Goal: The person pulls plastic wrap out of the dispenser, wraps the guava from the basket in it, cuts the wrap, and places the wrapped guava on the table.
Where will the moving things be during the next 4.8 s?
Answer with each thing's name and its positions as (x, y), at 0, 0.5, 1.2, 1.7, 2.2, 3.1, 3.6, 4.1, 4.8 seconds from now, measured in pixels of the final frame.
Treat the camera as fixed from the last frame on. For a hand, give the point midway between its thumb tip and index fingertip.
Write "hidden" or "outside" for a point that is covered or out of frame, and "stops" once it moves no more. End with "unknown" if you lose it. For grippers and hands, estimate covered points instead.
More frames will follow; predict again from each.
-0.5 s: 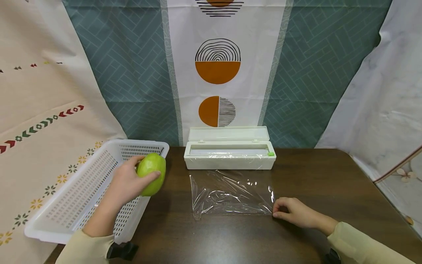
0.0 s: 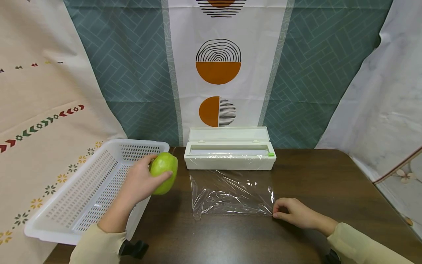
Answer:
green guava: (164, 173) (176, 173) (189, 173) (200, 173) (211, 174) (225, 176) (233, 177) (237, 182) (237, 185)
left hand: (162, 164) (174, 164) (189, 165) (200, 166) (211, 170) (226, 176) (235, 178) (239, 182) (239, 185)

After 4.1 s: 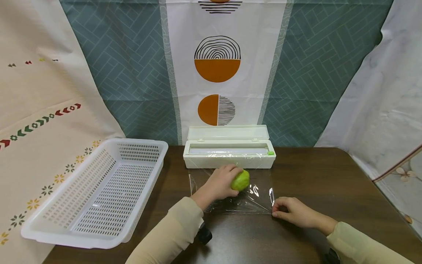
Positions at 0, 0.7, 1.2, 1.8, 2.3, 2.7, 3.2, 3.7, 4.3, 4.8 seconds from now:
clear plastic wrap sheet: (236, 195) (234, 194) (232, 193) (231, 192) (231, 192) (231, 192) (231, 192) (232, 192) (232, 183) (229, 183)
left hand: (239, 181) (239, 184) (235, 187) (219, 191) (208, 217) (200, 216) (197, 218) (192, 216) (192, 199) (194, 196)
right hand: (272, 216) (271, 214) (270, 215) (271, 215) (271, 214) (271, 213) (272, 213) (272, 211) (270, 194) (248, 185)

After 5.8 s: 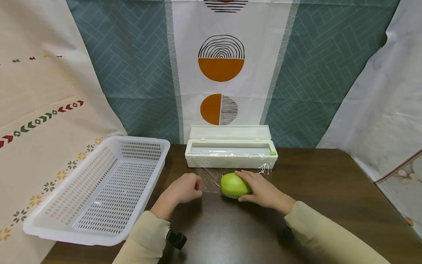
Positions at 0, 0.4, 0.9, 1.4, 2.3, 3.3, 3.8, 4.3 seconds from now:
green guava: (237, 186) (236, 184) (236, 182) (236, 180) (239, 176) (237, 169) stops
clear plastic wrap sheet: (231, 181) (232, 182) (235, 182) (236, 180) (237, 175) (236, 167) stops
left hand: (197, 192) (216, 186) (233, 189) (231, 182) (234, 174) (234, 167) stops
right hand: (236, 186) (233, 183) (233, 179) (233, 174) (242, 170) (236, 168) stops

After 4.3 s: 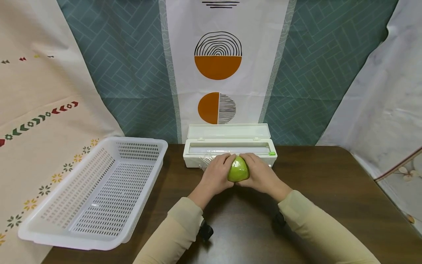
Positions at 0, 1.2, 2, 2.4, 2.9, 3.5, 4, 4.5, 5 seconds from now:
green guava: (237, 169) (239, 140) (238, 128) (238, 126) (238, 125) (240, 120) (241, 119) (242, 141) (242, 166)
clear plastic wrap sheet: (235, 166) (238, 142) (237, 134) (237, 133) (237, 132) (238, 129) (239, 129) (240, 143) (240, 164)
left hand: (233, 169) (233, 140) (233, 128) (232, 127) (233, 126) (233, 121) (234, 120) (236, 143) (236, 169)
right hand: (236, 170) (236, 142) (235, 130) (235, 127) (235, 127) (236, 121) (238, 121) (239, 142) (238, 168)

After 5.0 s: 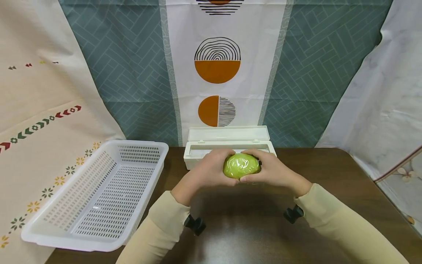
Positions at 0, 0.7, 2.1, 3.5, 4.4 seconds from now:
green guava: (241, 166) (241, 188) (238, 188) stops
clear plastic wrap sheet: (240, 165) (236, 175) stops
left hand: (236, 170) (236, 190) (233, 189) (231, 183) (232, 185)
right hand: (237, 168) (237, 190) (237, 189) (236, 181) (238, 186)

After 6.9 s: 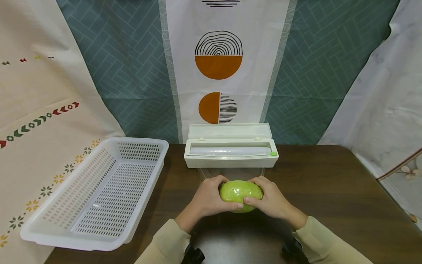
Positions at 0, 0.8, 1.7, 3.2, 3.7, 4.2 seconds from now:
green guava: (241, 196) (242, 199) (238, 192) (240, 189) (240, 188) (238, 185)
left hand: (234, 195) (234, 199) (233, 192) (234, 190) (234, 189) (234, 186)

